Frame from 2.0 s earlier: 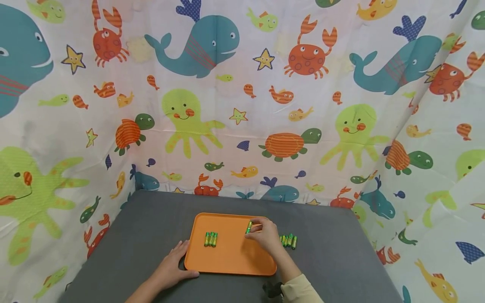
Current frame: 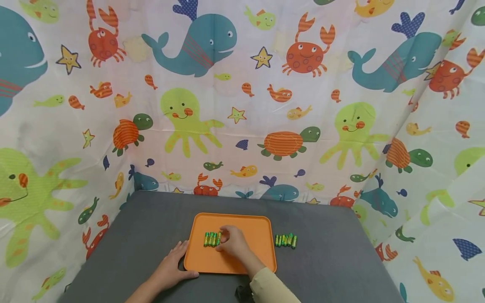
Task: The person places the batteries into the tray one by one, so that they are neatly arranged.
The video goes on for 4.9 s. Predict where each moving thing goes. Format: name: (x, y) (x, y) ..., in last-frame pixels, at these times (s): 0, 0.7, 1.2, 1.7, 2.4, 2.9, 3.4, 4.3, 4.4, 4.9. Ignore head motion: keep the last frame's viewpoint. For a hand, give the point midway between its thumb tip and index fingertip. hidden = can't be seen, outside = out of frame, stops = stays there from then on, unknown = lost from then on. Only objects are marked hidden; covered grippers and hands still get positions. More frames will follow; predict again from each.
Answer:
green and yellow battery: (294, 242) (294, 242) (294, 242) (294, 242) (294, 242) (294, 242) (294, 240) (272, 229) (268, 229) (251, 226)
right hand: (220, 236) (235, 227) (252, 227) (277, 226) (295, 238) (293, 240) (295, 238) (272, 228) (268, 228) (251, 226)

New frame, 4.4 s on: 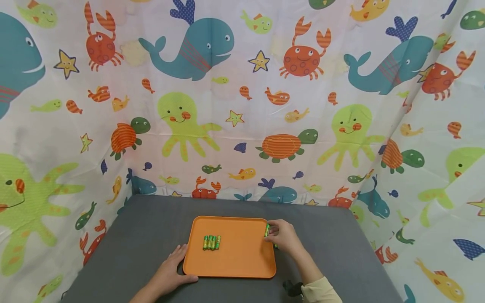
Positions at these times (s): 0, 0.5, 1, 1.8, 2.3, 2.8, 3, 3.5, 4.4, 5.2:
green and yellow battery: (268, 231) (250, 228) (234, 232) (221, 242) stops
right hand: (267, 230) (250, 228) (234, 231) (221, 240) (224, 238) (239, 226) (246, 223) (267, 225) (288, 239) (291, 238)

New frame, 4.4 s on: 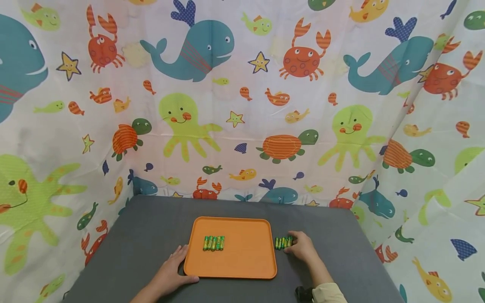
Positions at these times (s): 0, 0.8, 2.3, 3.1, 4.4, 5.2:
green and yellow battery: (290, 242) (290, 241) (238, 230) (226, 241) stops
right hand: (288, 240) (291, 239) (239, 229) (227, 239) (256, 223) (287, 234)

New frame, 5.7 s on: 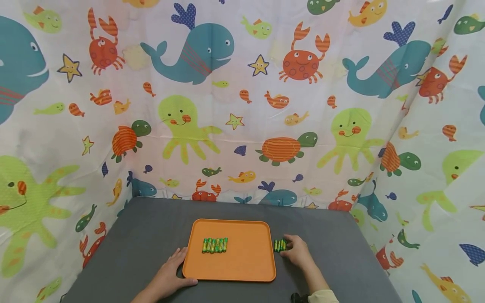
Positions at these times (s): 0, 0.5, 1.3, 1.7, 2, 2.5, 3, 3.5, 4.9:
green and yellow battery: (285, 245) (285, 245) (274, 234) (257, 233) (245, 235) (233, 242) (227, 245) stops
right hand: (284, 243) (285, 246) (273, 233) (257, 233) (245, 234) (233, 241) (228, 242) (232, 237) (284, 241)

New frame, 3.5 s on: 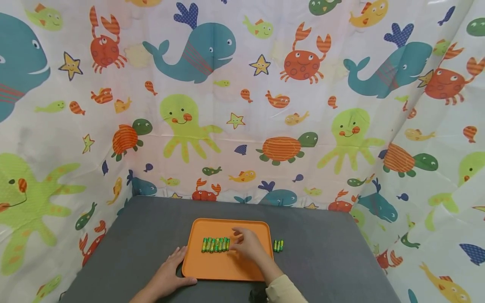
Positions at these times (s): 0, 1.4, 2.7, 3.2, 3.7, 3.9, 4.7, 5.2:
green and yellow battery: (281, 246) (281, 246) (280, 235) (261, 230) (240, 237) (235, 241) (231, 245) (231, 245)
right hand: (232, 236) (284, 241) (279, 233) (261, 229) (240, 237) (235, 240) (245, 237) (271, 232)

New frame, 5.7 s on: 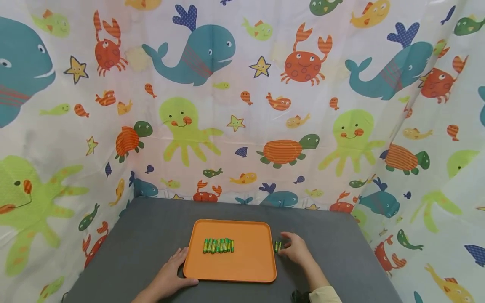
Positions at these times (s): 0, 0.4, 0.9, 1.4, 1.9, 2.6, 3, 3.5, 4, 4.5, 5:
green and yellow battery: (280, 246) (279, 247) (281, 246) (275, 237) (262, 233) (240, 239) (234, 245) stops
right hand: (281, 242) (280, 245) (281, 243) (275, 235) (261, 232) (240, 238) (235, 244) (238, 242) (251, 233) (268, 235) (277, 244)

